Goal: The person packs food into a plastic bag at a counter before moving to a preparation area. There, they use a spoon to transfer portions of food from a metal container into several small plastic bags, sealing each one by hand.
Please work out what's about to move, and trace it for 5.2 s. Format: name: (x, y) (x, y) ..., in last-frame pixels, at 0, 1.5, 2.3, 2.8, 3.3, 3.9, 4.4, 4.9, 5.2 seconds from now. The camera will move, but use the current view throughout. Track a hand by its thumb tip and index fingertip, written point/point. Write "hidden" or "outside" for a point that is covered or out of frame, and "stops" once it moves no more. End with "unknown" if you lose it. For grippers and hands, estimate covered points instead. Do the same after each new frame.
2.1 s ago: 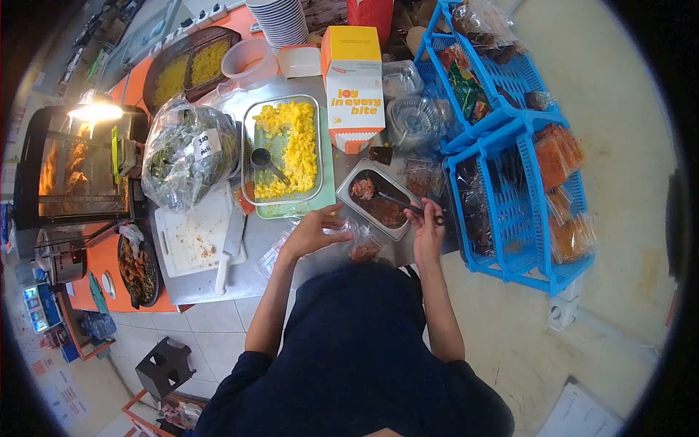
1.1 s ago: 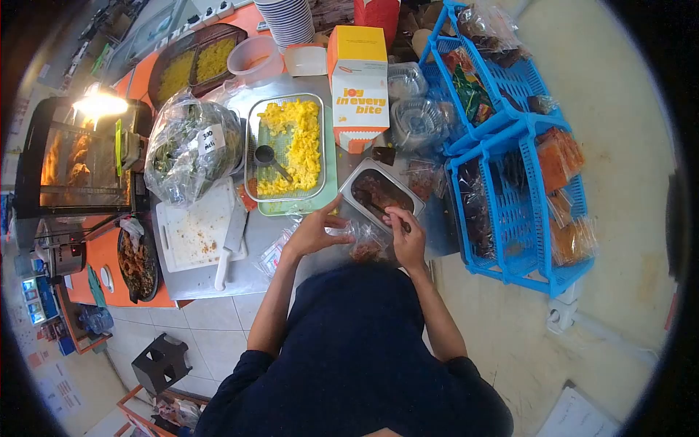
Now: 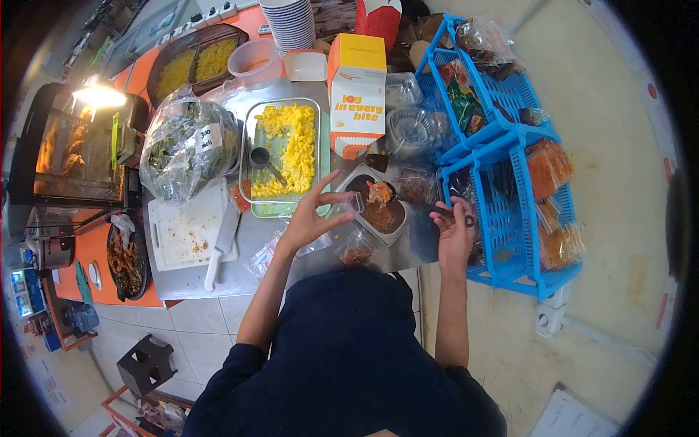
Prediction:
long black spoon: (421, 203) (412, 210) (401, 215) (409, 210) hidden hidden hidden (398, 212) (398, 212)
small clear zip bag: (348, 204) (360, 184) (360, 185) (342, 187) (368, 203) (370, 208) (367, 217) (351, 247) (348, 247)
left hand: (351, 219)/(338, 169) (364, 193)/(359, 154) (354, 192)/(349, 178) (334, 184)/(336, 183) (349, 195)/(352, 187) (351, 199)/(357, 195) (353, 211)/(355, 204) (345, 237)/(345, 232) (336, 243)/(334, 237)
right hand: (461, 204)/(452, 198) (434, 252)/(430, 249) (415, 256)/(407, 251) (429, 215)/(429, 206) (380, 204)/(382, 196) (387, 205)/(388, 199) (378, 215)/(381, 210) (361, 239)/(364, 233) (358, 246)/(358, 233)

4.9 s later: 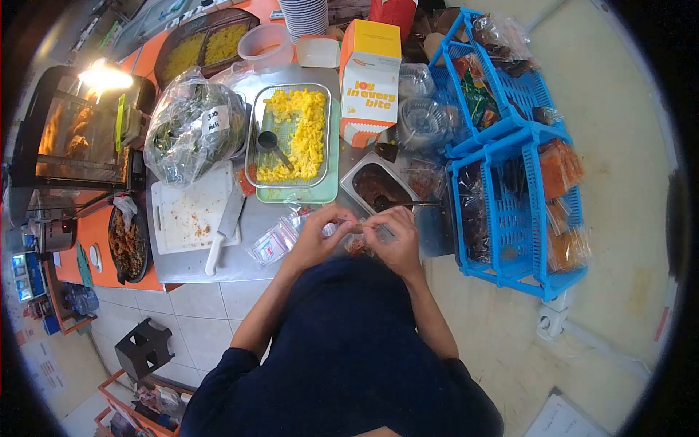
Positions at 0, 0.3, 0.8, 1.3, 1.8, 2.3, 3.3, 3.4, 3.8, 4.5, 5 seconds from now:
small clear zip bag: hidden hidden (317, 224) (350, 236) (356, 238) (356, 251) (358, 241) (357, 240) (352, 233) (358, 225) (367, 211)
left hand: (352, 225)/(352, 220) (342, 232)/(340, 225) (315, 227)/(315, 220) (344, 238)/(353, 229) (350, 244)/(358, 231) (354, 257)/(352, 254) (355, 245)/(352, 241) (354, 246)/(351, 241) (350, 241)/(349, 236) (350, 228)/(342, 224) (373, 240)/(364, 228)
right hand: (368, 229)/(371, 222) (365, 236)/(365, 222) (381, 262)/(379, 255) (355, 245)/(357, 229) (364, 246)/(364, 243) (355, 260)/(357, 257) (355, 254)/(360, 250) (355, 254)/(360, 250) (352, 248)/(354, 247) (367, 230)/(375, 233) (366, 218)/(378, 193)

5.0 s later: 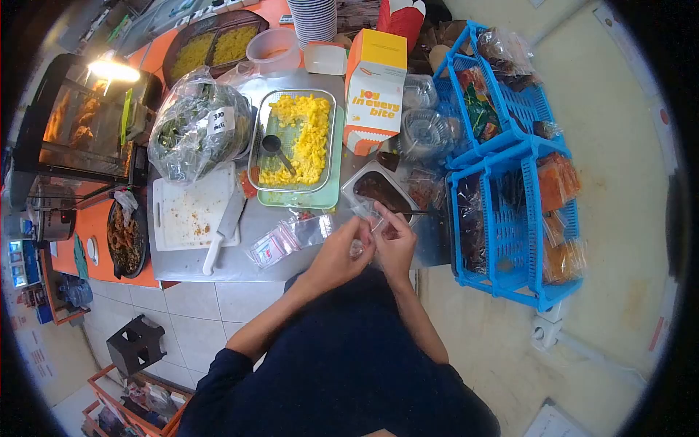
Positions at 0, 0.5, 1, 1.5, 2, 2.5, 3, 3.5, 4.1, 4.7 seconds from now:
long black spoon: (410, 213) (410, 213) (410, 213) (389, 212) (389, 206) (409, 208) (431, 205) (389, 214) (389, 204) (380, 208)
small clear zip bag: (367, 217) (338, 256) (331, 240) (336, 217) (342, 216) (338, 216) (353, 193) (317, 216) (339, 214) (342, 216)
left hand: (372, 246)/(363, 234) (351, 274)/(356, 251) (346, 253)/(347, 234) (345, 225)/(340, 206) (352, 229)/(350, 211) (349, 228)/(347, 208) (356, 207)/(355, 185) (328, 220)/(326, 202) (348, 225)/(347, 206) (350, 227)/(350, 208)
right hand: (366, 224)/(378, 201) (354, 270)/(349, 251) (419, 226)/(425, 234) (391, 224)/(386, 215) (403, 205)/(397, 201) (436, 215)/(432, 210) (455, 213)/(451, 205) (398, 229)/(394, 221) (400, 210)/(396, 203) (385, 214)/(382, 209)

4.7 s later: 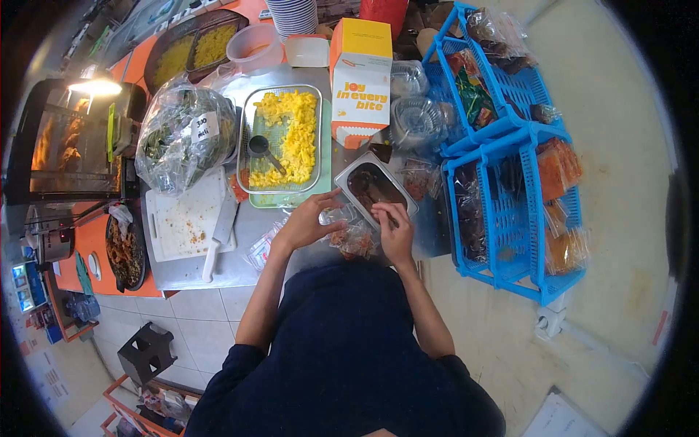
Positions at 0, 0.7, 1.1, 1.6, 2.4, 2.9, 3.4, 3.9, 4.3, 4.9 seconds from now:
long black spoon: (375, 203) (398, 201) (383, 208) (380, 204) (423, 196) (431, 202) (422, 209) (422, 218) (443, 203) (403, 193)
small clear zip bag: (335, 215) (334, 219) (331, 218) (336, 217) (344, 197) (356, 192) (364, 183) (362, 185) (362, 185) (372, 222)
left hand: (344, 227)/(342, 207) (343, 230)/(343, 211) (341, 230)/(341, 210) (343, 230)/(343, 211) (347, 210)/(344, 187) (368, 206)/(366, 179) (366, 191)/(370, 165) (366, 193)/(374, 166) (363, 198)/(369, 174) (372, 233)/(381, 212)
right hand: (380, 211)/(376, 206) (427, 207)/(422, 204) (393, 231)/(384, 226) (395, 208)/(389, 204) (454, 207)/(451, 200) (465, 213)/(460, 204) (440, 252)/(429, 251) (445, 258)/(432, 261) (468, 231)/(465, 221) (389, 215)/(388, 204)

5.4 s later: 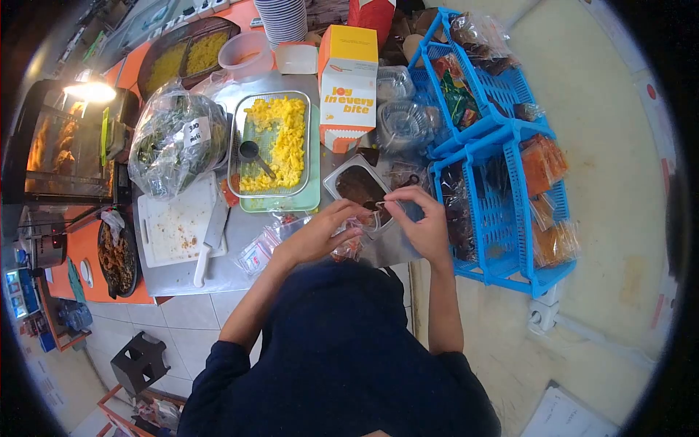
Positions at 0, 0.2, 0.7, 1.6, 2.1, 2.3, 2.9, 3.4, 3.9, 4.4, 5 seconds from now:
small clear zip bag: (358, 222) (353, 218) (321, 208) (329, 204) (348, 230) (366, 243) (366, 251) (362, 257) (363, 257) (366, 264) (344, 243)
left hand: (362, 234)/(369, 217) (353, 231)/(359, 213) (321, 218)/(327, 197) (315, 211)/(326, 189) (348, 221)/(359, 215) (367, 238)/(373, 231) (369, 253)/(371, 249) (367, 254)/(367, 250) (363, 260)/(364, 255) (363, 269)/(364, 263) (335, 241)/(335, 234)
right hand: (389, 206)/(389, 201) (398, 209)/(401, 203) outside (389, 281)/(398, 257) (397, 281)/(398, 263) (390, 260)/(399, 247) (392, 263)/(397, 257) (386, 268)/(391, 260) (381, 270)/(387, 264) (374, 270)/(379, 266) (369, 262)/(372, 257)

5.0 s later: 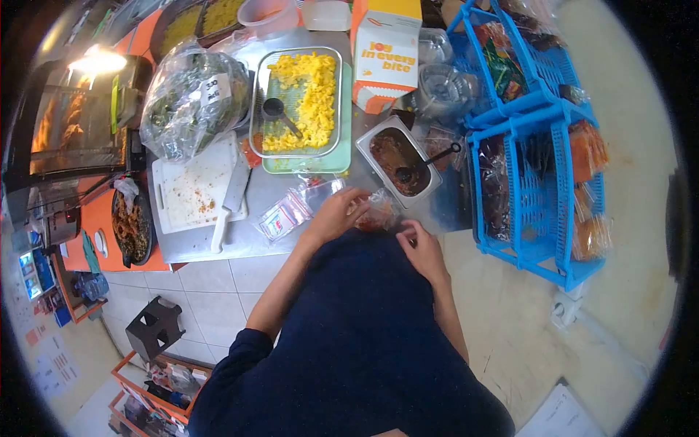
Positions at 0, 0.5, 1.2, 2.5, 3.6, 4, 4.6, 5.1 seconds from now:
small clear zip bag: hidden (329, 193) (360, 219) (374, 210) (378, 207) (376, 209) (376, 211) (377, 201)
left hand: (366, 208)/(366, 201) (326, 197)/(329, 188) (348, 226)/(367, 213) (376, 221)/(375, 215) (376, 228)/(373, 220) (375, 222)/(375, 215) (375, 213)/(374, 209) (368, 213)/(363, 207)
right hand: (402, 233)/(404, 228) (421, 277)/(417, 257) (375, 231)/(374, 217) (377, 223)/(381, 222) (376, 229)/(383, 221) (378, 225)/(378, 223) (373, 222)/(373, 229) (386, 209)/(396, 217)

